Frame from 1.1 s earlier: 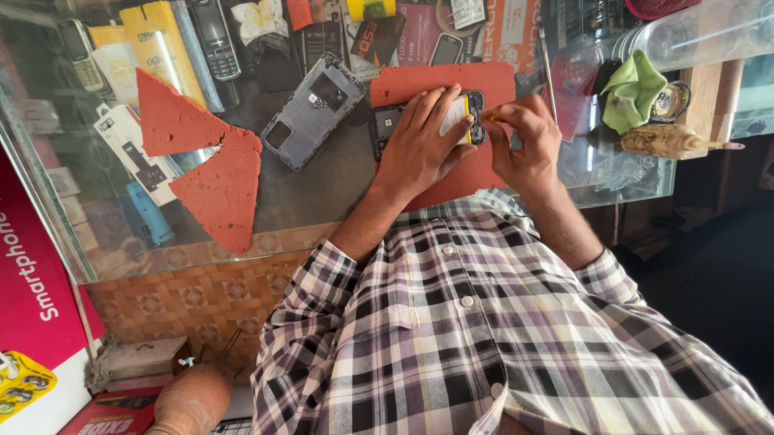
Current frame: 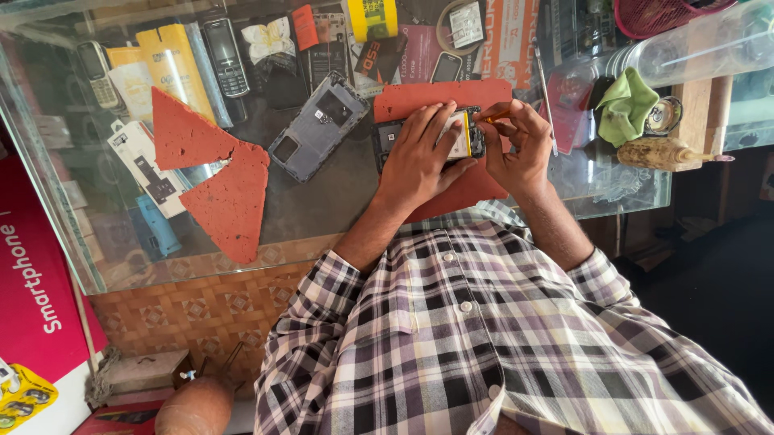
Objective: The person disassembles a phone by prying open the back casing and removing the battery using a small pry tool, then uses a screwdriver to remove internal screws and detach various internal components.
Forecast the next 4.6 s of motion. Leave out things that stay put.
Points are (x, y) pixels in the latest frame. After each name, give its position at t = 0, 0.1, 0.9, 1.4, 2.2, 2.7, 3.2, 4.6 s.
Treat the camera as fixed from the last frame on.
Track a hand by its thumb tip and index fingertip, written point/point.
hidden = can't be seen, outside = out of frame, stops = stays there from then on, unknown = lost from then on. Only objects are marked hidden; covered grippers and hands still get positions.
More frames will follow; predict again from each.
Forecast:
small orange screwdriver: (491, 120) (492, 119) (483, 122) (484, 117) (484, 115) (495, 108) (525, 106) (487, 117)
left hand: (474, 163)/(456, 121) (474, 162)/(456, 122) (474, 163)/(456, 121) (472, 161)/(458, 121) (473, 162)/(456, 122) (474, 163)/(456, 123) (468, 139)/(464, 131) (326, 115)/(318, 110)
right hand: (485, 124)/(515, 102) (485, 125)/(514, 102) (481, 126)/(499, 104) (480, 124)/(500, 97) (480, 124)/(503, 89) (480, 123)/(509, 89) (518, 116)/(558, 83) (476, 121)/(498, 98)

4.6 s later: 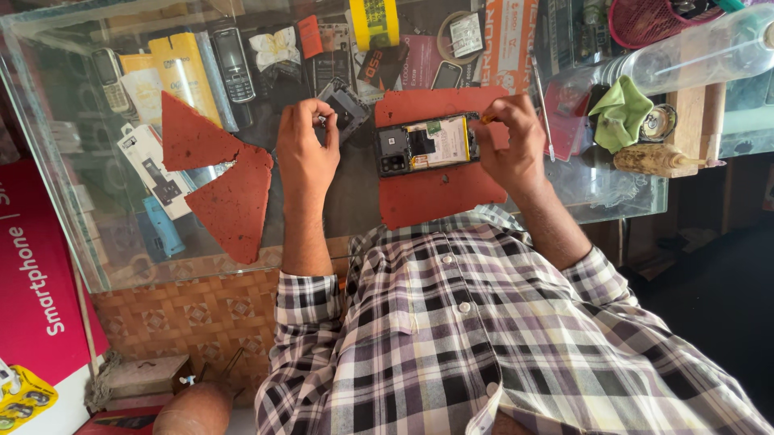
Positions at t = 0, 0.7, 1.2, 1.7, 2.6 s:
small orange screwdriver: (487, 118) (486, 118) (492, 112) (489, 113) (499, 107)
left hand: (332, 115)/(324, 110) (437, 146)/(421, 121) (467, 166)/(454, 125) stops
right hand: (477, 123)/(499, 100) (486, 122)/(496, 100) (487, 119)/(505, 93) (488, 122)/(512, 90) (491, 116)/(522, 82)

